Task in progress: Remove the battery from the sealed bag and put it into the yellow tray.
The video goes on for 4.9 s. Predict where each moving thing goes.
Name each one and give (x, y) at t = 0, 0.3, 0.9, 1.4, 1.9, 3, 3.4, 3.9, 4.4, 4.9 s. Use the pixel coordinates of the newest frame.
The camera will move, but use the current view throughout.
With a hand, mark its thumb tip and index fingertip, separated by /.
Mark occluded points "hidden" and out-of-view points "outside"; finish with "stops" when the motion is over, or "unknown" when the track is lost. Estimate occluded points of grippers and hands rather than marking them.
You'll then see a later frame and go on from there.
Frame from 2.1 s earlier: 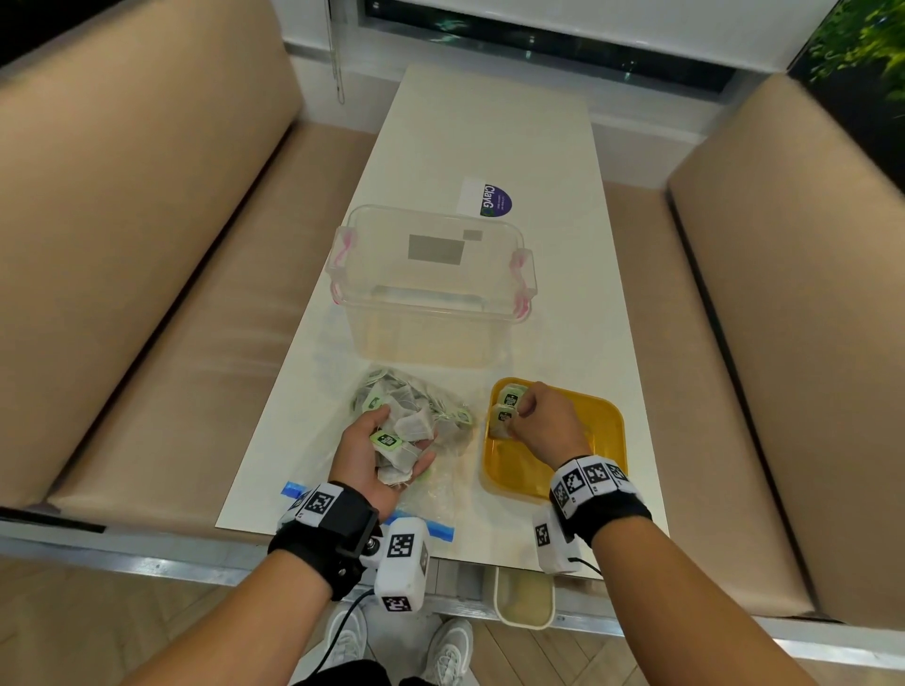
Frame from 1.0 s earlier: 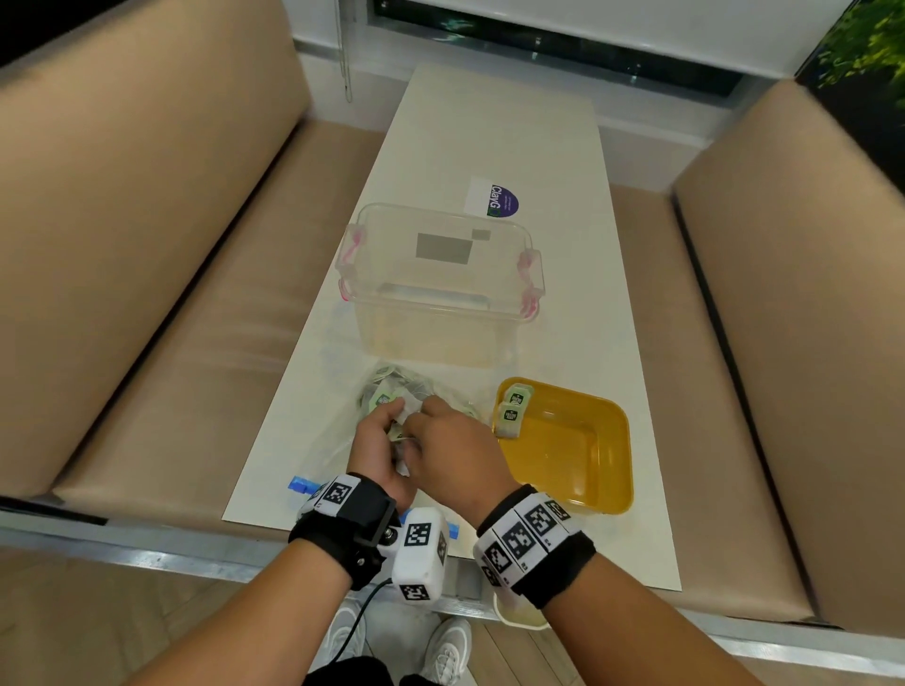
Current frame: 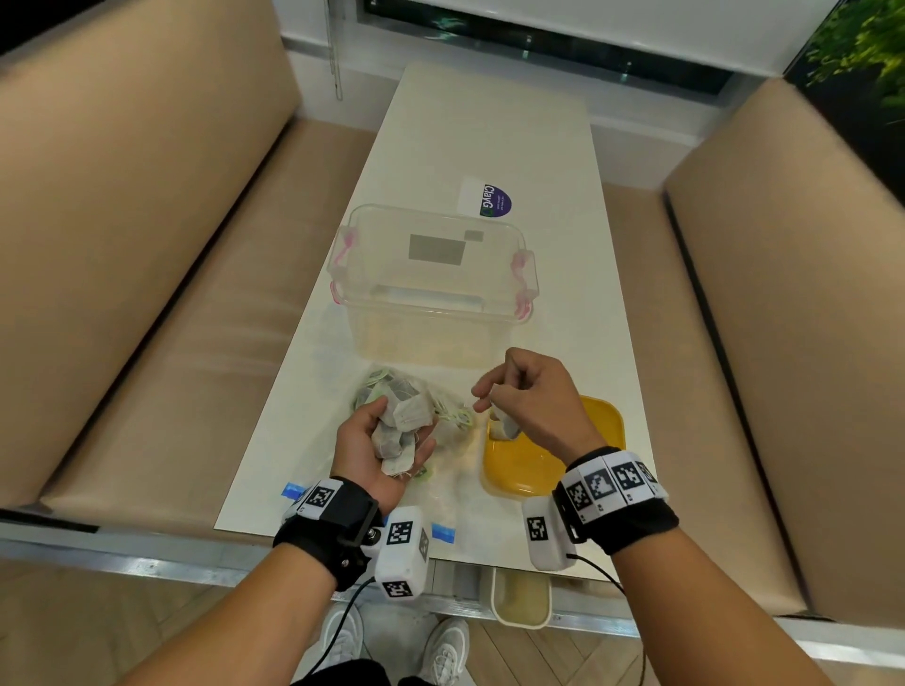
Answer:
handful of white-wrapped batteries: (400, 431) (402, 432) (406, 433) (403, 437) (405, 442) (405, 444) (395, 447) stops
battery in white and green wrapper: (503, 424) (503, 414) (525, 426) (503, 430) stops
battery in white and green wrapper: hidden hidden hidden hidden hidden (440, 427) (534, 425) (515, 447) (500, 440) (499, 441)
left hand: (390, 400)/(414, 397) (393, 400)/(415, 398) (396, 400)/(417, 400) (394, 404)/(418, 406) (397, 409)/(418, 411) (402, 412)/(426, 413) (391, 414)/(410, 415) stops
right hand: (498, 394)/(516, 396) (518, 399)/(514, 401) (544, 415)/(529, 412) (523, 430)/(504, 424) (511, 431)/(503, 424) (437, 434)/(433, 414) (549, 424)/(544, 425) (536, 443)/(526, 444) (507, 442)/(504, 435) (504, 442)/(512, 409)

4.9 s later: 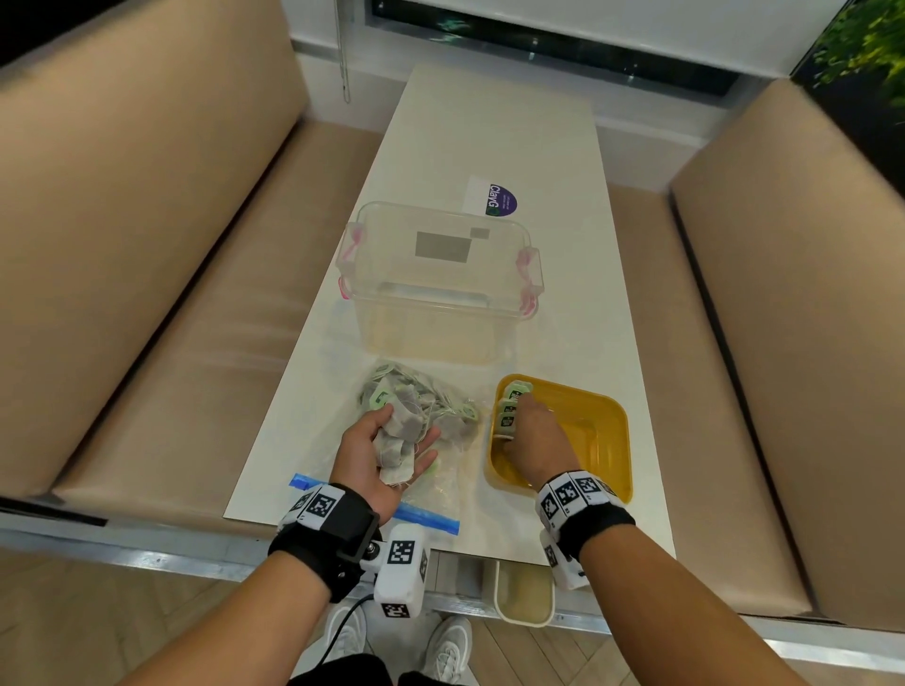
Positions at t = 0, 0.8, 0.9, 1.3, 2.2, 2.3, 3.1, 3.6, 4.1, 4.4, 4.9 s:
battery in white and green wrapper: hidden hidden hidden hidden (430, 417) (429, 416) (527, 406) (547, 435) (511, 450) (503, 448) (504, 446)
left hand: (395, 408)/(410, 404) (401, 407)/(418, 405) (402, 407)/(419, 405) (404, 407)/(421, 403) (413, 401)/(436, 400) (414, 401)/(435, 400) (410, 402)/(424, 407) (402, 407)/(419, 408) stops
right hand: (509, 437)/(517, 405) (515, 435)/(528, 410) (511, 438)/(527, 410) (522, 443)/(532, 419) (430, 418)/(423, 393) (434, 411)/(424, 396) (544, 397)/(530, 393) (564, 423)/(552, 425) (528, 446)/(517, 448) (521, 445)/(514, 447) (516, 442)/(510, 433)

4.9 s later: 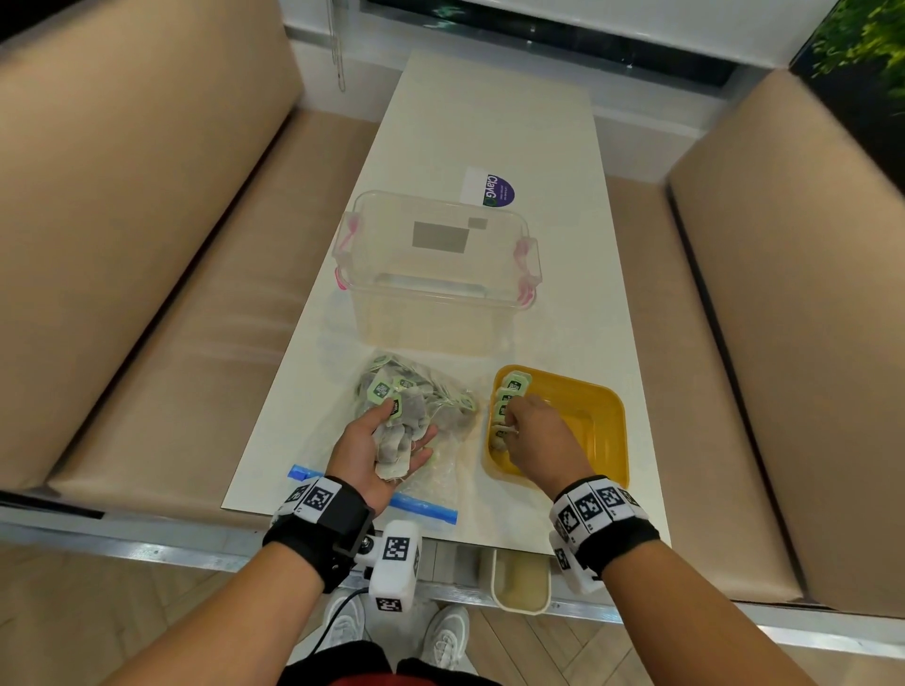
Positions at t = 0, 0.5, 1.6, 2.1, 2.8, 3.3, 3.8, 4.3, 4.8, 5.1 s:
handful of white-wrapped batteries: (397, 437) (413, 439) (411, 443) (414, 445) (411, 446) (409, 448) (416, 450) stops
battery in white and green wrapper: hidden hidden (516, 397) (534, 406) (512, 447) (500, 446) stops
left hand: (395, 402)/(411, 402) (418, 401)/(432, 401) (420, 406)/(433, 400) (423, 408)/(435, 401) (419, 411)/(429, 403) (416, 411)/(427, 408) (425, 412)/(435, 412) (420, 402)/(447, 405) (410, 399)/(434, 404) (419, 403)/(445, 402)
right hand: (514, 432)/(508, 423) (453, 392)/(456, 366) (522, 381)/(515, 376) (553, 404)/(553, 400) (527, 440)/(515, 442) (515, 441)/(505, 443) (486, 401)/(489, 390) (452, 412)/(449, 401) (416, 442)/(415, 418) (435, 434)/(424, 402)

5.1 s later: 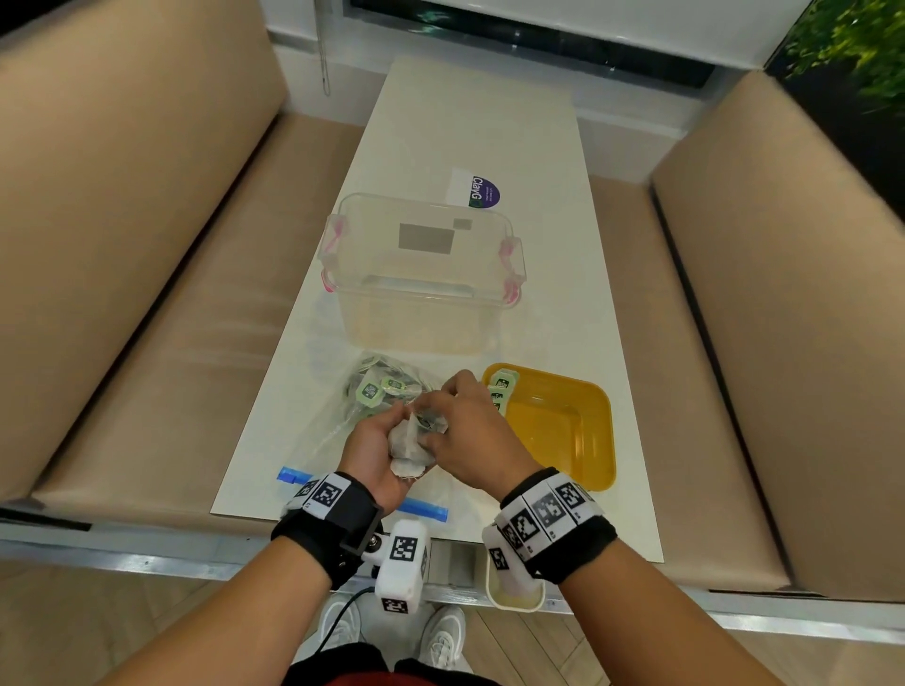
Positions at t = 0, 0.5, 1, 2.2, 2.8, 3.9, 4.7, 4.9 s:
battery in white and green wrapper: (430, 421) (422, 433) (422, 423) (519, 430) (495, 449) stops
battery in white and green wrapper: hidden hidden hidden hidden hidden hidden (470, 405) (488, 404)
left hand: (407, 403)/(433, 401) (412, 405)/(436, 400) (417, 405)/(433, 397) (404, 414)/(421, 403) (406, 416)/(421, 407) (413, 430)/(428, 410) (424, 433)/(433, 411) (425, 436)/(435, 420)
right hand: (424, 433)/(412, 402) (418, 456)/(423, 418) (431, 419)/(429, 413) (537, 428)/(539, 422) (511, 448)/(505, 448) (482, 413)/(475, 400) (478, 407)/(480, 404) (490, 405)/(500, 402)

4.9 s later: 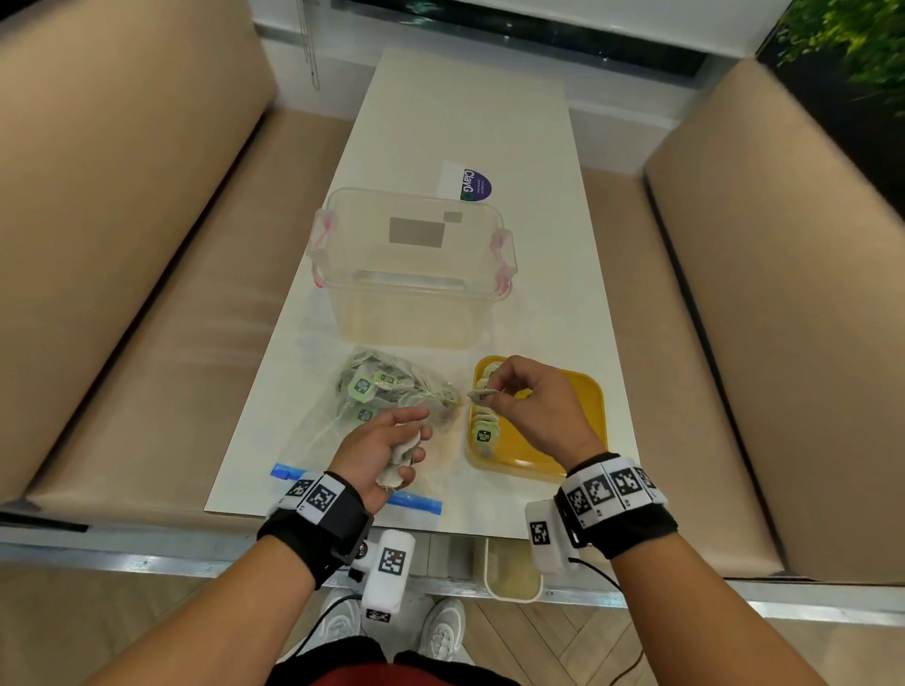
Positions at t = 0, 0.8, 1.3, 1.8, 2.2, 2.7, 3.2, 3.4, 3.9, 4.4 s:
battery in white and green wrapper: (479, 396) (514, 416) (510, 424) (506, 436) (492, 444) (489, 439) (487, 424) (488, 421) (488, 433) (489, 431)
left hand: (418, 430)/(427, 414) (435, 432)/(445, 426) (452, 425)/(457, 424) (469, 425)/(458, 438) (472, 430)/(460, 442) stops
right hand: (482, 398)/(491, 394) (525, 425)/(519, 412) (528, 431)/(528, 422) (517, 436)/(512, 433) (498, 445)/(493, 442) (475, 440)/(503, 422) (472, 444)/(489, 431) (477, 441)/(497, 421) (480, 442)/(507, 416) (478, 440)/(503, 438)

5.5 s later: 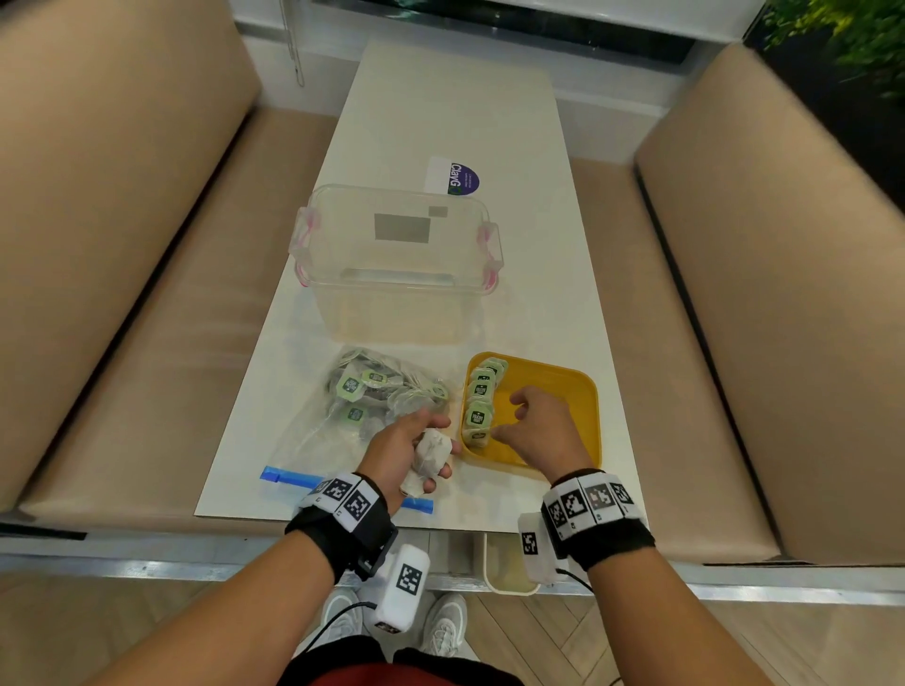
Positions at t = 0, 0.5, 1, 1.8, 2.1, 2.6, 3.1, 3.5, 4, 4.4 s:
battery in white and green wrapper: hidden (440, 447) (458, 421) (520, 423) (495, 448) (476, 440) (475, 436) (478, 444) hidden hidden
left hand: (431, 413)/(448, 426) (431, 402)/(460, 418) (441, 417)/(454, 427) (445, 436)/(449, 439) (459, 436)/(452, 444) (461, 439)/(454, 449) (462, 441)/(453, 451) (430, 402)/(452, 430) (414, 391)/(458, 414) (437, 422)/(460, 424)
right hand: (493, 428)/(513, 396) (435, 450)/(446, 430) (467, 416)/(465, 401) (541, 419)/(531, 419) (490, 447)/(494, 449) (480, 437)/(485, 431) (467, 442)/(484, 404) (479, 424)/(478, 414) (416, 506)/(419, 468) (442, 446)/(430, 440)

